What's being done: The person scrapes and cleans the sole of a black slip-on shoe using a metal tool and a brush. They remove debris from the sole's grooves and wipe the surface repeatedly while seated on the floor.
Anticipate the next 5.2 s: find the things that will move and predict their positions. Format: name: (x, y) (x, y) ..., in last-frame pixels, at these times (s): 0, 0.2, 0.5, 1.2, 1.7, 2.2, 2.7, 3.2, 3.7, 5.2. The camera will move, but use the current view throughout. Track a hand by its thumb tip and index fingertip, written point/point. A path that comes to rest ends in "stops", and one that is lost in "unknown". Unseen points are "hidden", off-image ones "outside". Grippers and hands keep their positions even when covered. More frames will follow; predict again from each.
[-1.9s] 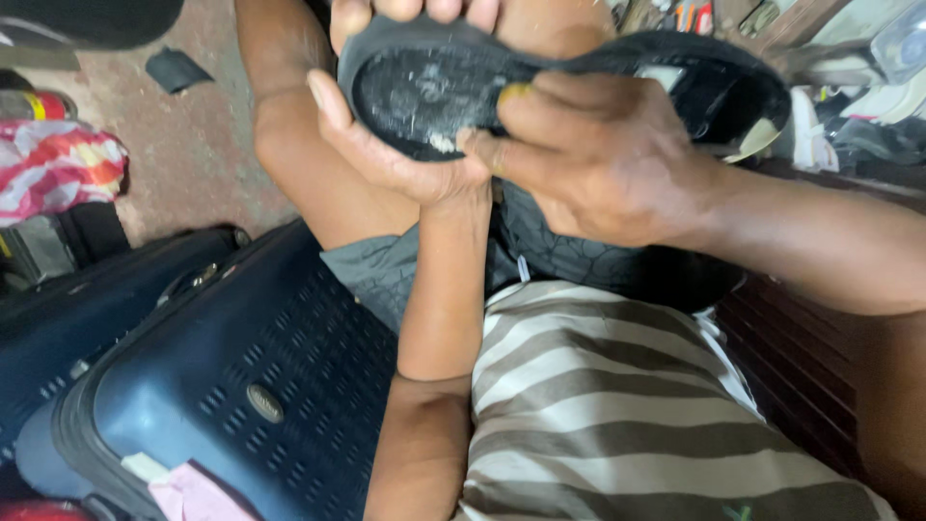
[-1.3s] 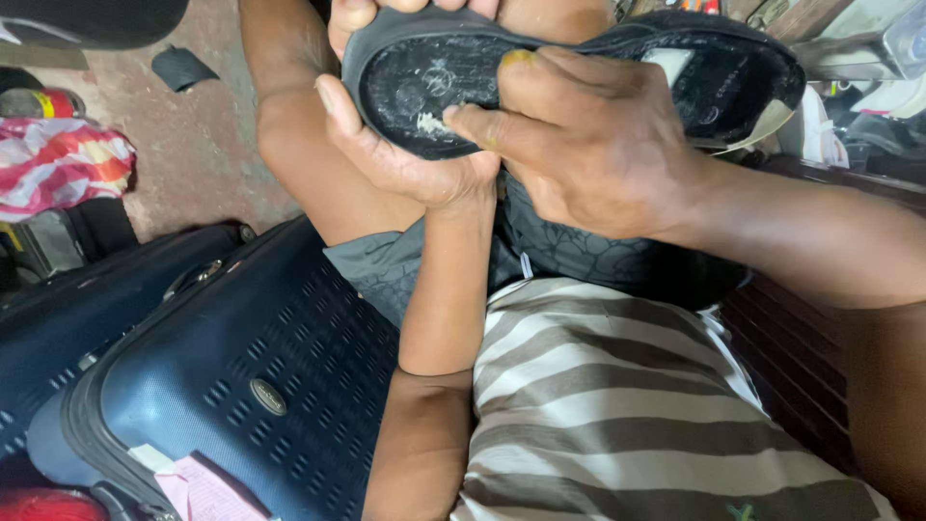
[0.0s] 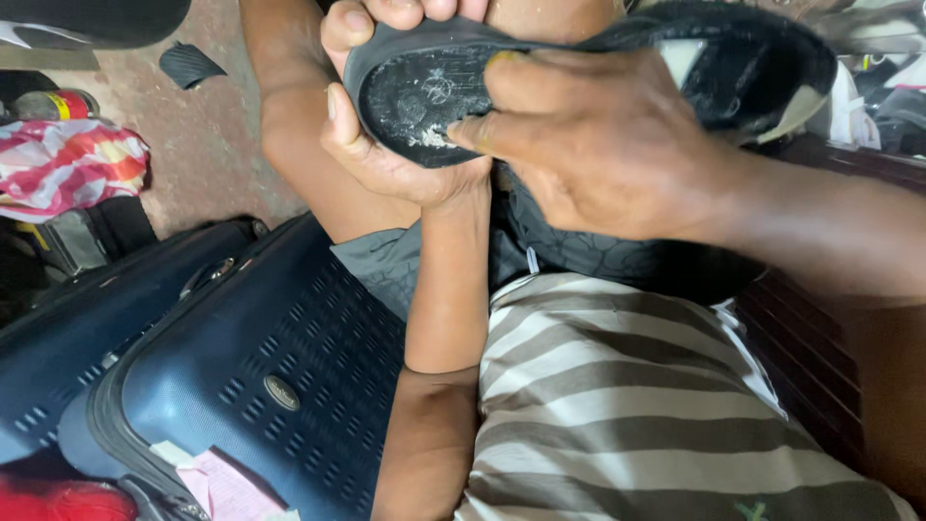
black slip-on shoe: (579, 84) (583, 83) (580, 91) (597, 81) (589, 81) (599, 89) (592, 84) (601, 89) (577, 84) (555, 66)
small cleaning brush: (443, 137) (439, 131) (431, 140) (436, 126) (429, 120) (426, 130) (425, 126) (438, 136) (480, 140) (499, 60)
left hand: (331, 103)/(373, 58) (331, 103)/(365, 51) (335, 107)/(373, 59) (341, 99)/(380, 50) (334, 99)/(376, 50) (354, 104)/(381, 51) (339, 99)/(382, 49) (345, 100)/(384, 47) (321, 95)/(376, 45) (329, 72)/(378, 19)
right hand: (487, 156)/(449, 136) (500, 141)/(454, 118) (471, 163)/(438, 136) (477, 143)/(445, 113) (481, 158)/(442, 114) (472, 161)/(428, 126) (474, 158)/(429, 118) (464, 156)/(430, 121) (516, 156)/(481, 122) (552, 91)/(522, 68)

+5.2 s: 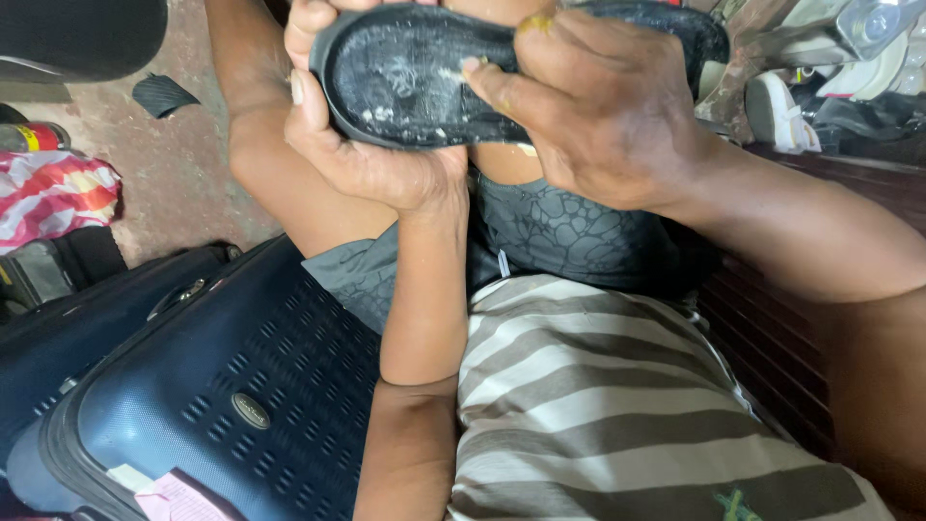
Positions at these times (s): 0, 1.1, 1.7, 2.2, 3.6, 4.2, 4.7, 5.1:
black slip-on shoe: (514, 75) (510, 77) (527, 95) (542, 90) (478, 95) (449, 82) (492, 98) (450, 126)
small cleaning brush: (460, 72) (463, 104) (436, 155) (412, 118) (450, 128) (644, 26) outside (565, 34)
left hand: (297, 89)/(342, 38) (290, 104)/(332, 54) (289, 126)/(339, 72) (284, 141)/(348, 72) (221, 125)/(291, 65) (189, 136)/(232, 75) (376, 176)/(415, 142) (411, 171)/(404, 90)
right hand: (513, 100)/(482, 78) (518, 124)/(494, 103) (477, 167)/(454, 149) (473, 146)/(440, 118) (510, 126)/(458, 121) (632, 41)/(637, 32) (620, 33)/(617, 1) (591, 65)/(585, 21)

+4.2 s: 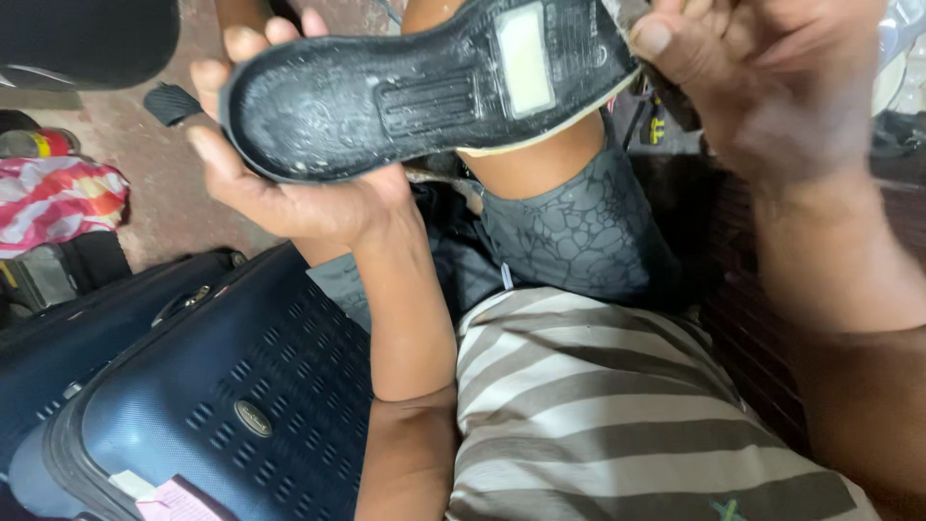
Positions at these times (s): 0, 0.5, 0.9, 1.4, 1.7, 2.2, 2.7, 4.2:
black slip-on shoe: (441, 90) (485, 105) (444, 132) (331, 126) (340, 121) (319, 109) (316, 112) (331, 114)
small cleaning brush: (631, 36) (580, 6) (552, 44) (385, 158) (350, 123) (324, 82) (319, 84) (317, 161)
left hand: (185, 142)/(227, 83) (370, 181)/(409, 148) (405, 176)/(399, 97) (227, 168)/(268, 74) (233, 151)/(272, 78) (247, 134)/(286, 66) (260, 151)/(290, 64) (252, 164)/(295, 61)
right hand: (619, 50)/(624, 41) (609, 42)/(606, 11) (579, 74)/(572, 31) (426, 170)/(389, 142) (384, 135)/(347, 109) (356, 98)/(322, 71) (347, 97)/(319, 77) (356, 156)/(310, 147)

